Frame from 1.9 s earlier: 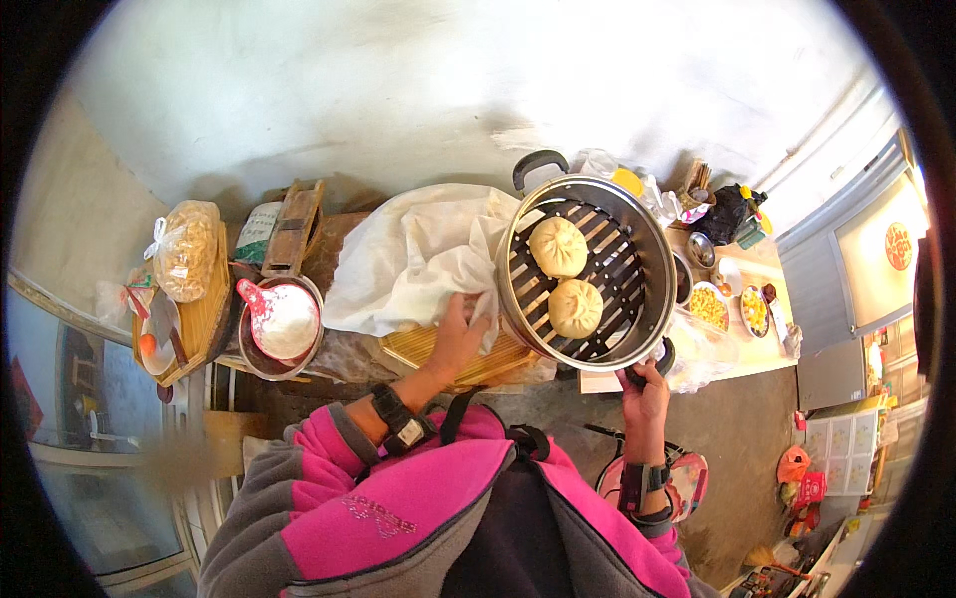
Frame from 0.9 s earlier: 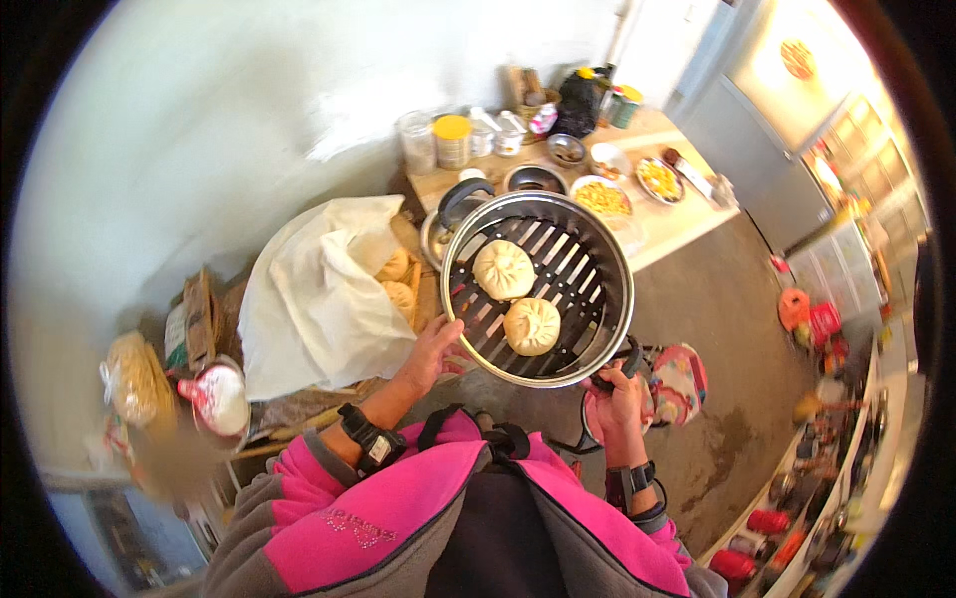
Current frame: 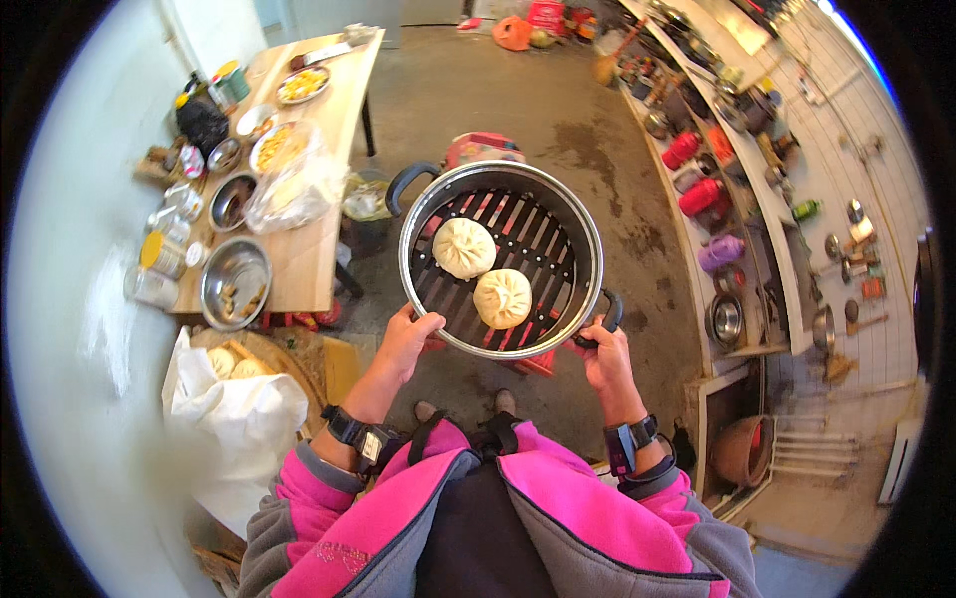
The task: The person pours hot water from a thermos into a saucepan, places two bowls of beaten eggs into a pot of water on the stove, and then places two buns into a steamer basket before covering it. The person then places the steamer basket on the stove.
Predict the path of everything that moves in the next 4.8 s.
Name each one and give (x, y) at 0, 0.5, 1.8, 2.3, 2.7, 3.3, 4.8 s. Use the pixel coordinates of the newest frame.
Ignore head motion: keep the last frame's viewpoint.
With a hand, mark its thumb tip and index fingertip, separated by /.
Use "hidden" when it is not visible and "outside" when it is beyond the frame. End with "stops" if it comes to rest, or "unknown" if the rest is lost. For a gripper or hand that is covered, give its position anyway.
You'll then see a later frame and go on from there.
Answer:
metal steamer basket with two buns: (500, 262) (613, 307) (728, 253) (713, 192) (698, 137) (674, 78) (684, 34)
left hand: (439, 317)/(437, 312) (552, 337)/(547, 336) (698, 254)/(694, 254) (686, 196)/(680, 196) (669, 145)/(665, 145) (645, 82)/(643, 83) (662, 29)/(661, 30)
right hand: (587, 329)/(596, 329) (646, 371)/(652, 374) (732, 316)/(735, 318) (727, 245)/(731, 245) (718, 179)/(721, 179) (695, 112)/(697, 111) (698, 58)/(699, 59)

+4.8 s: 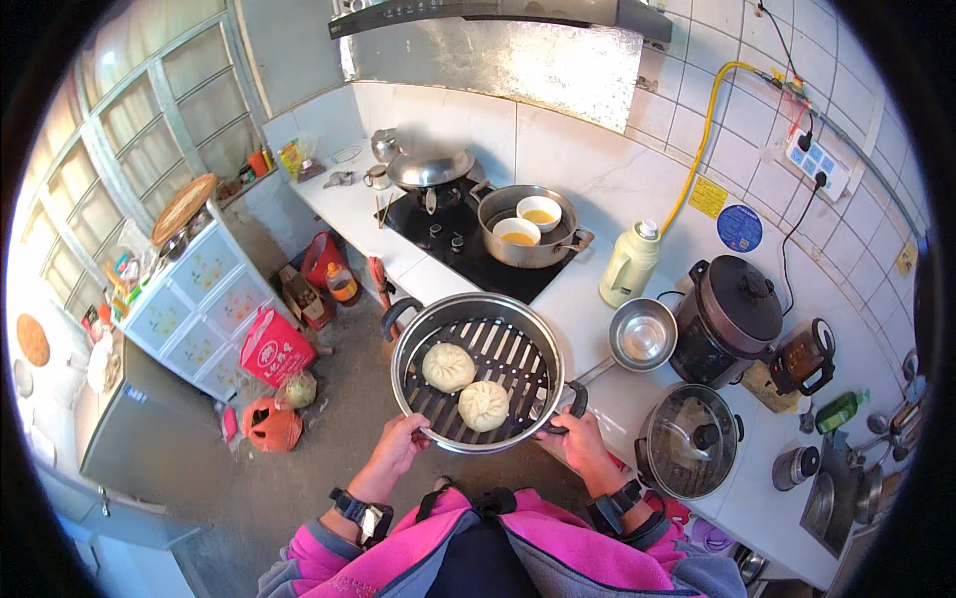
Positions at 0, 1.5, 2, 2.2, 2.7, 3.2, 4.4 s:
metal steamer basket with two buns: (476, 372) (527, 206) stops
left hand: (423, 419)/(422, 420) (486, 225)/(485, 229) (493, 222)/(492, 227) (493, 223)/(492, 228) (491, 219)/(487, 228) (522, 283)/(519, 290) (685, 444)/(683, 442)
right hand: (554, 418)/(559, 415) (576, 246)/(575, 246) (579, 245)/(576, 247) (578, 243)/(575, 245) (574, 243)/(572, 250) (576, 275)/(576, 287) (690, 448)/(707, 463)

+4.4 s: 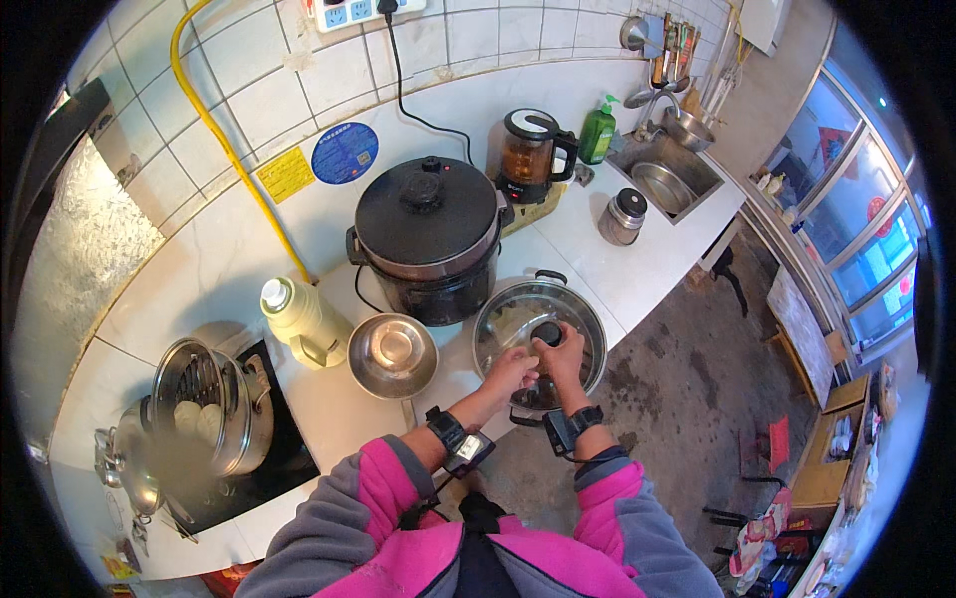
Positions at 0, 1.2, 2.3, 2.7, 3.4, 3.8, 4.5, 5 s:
glass lid with black knob: (541, 341) (502, 389) (204, 432) (193, 416) (191, 405) stops
left hand: (535, 358)/(529, 351) (520, 394)/(516, 371) (191, 435)/(196, 403) (176, 418)/(183, 397) (171, 406)/(178, 386) (172, 406)/(176, 386) (200, 433)/(198, 405) (357, 469)/(361, 448)
right hand: (538, 341)/(563, 325) (510, 374)/(533, 354) (202, 406)/(208, 379) (191, 396)/(196, 368) (186, 386)/(188, 358) (186, 386)/(188, 360) (208, 405)/(205, 378) (356, 452)/(361, 429)

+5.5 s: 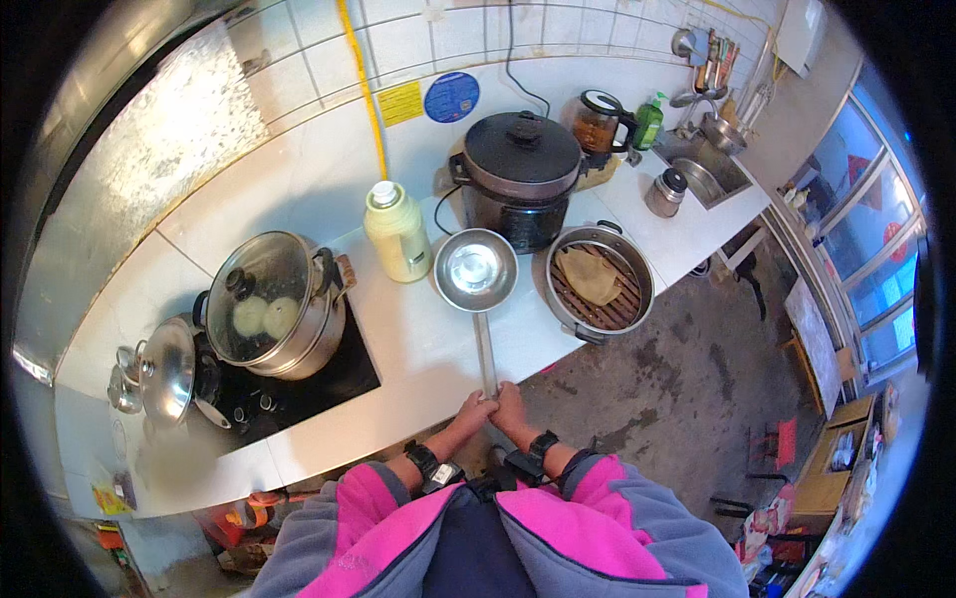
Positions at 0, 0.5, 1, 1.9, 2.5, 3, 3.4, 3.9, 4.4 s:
pale green thermos: (396, 232) (396, 232) (396, 232) (396, 232) (396, 232) (395, 233) (401, 271) (416, 325) (416, 324)
left hand: (494, 402)/(492, 391) (496, 410)/(495, 402) (505, 424)/(504, 411) (452, 362)/(455, 368) (405, 268)/(390, 274) (402, 251)/(401, 260) (405, 299)/(408, 308) (435, 359)/(443, 362) (435, 355)/(451, 365)
right hand: (482, 402)/(497, 388) (479, 398)/(488, 392) (488, 410)/(495, 404) (461, 350)/(456, 361) (423, 291)/(419, 298) (433, 294)/(433, 300) (457, 314)/(456, 317) (460, 351)/(448, 358) (458, 350)/(447, 362)

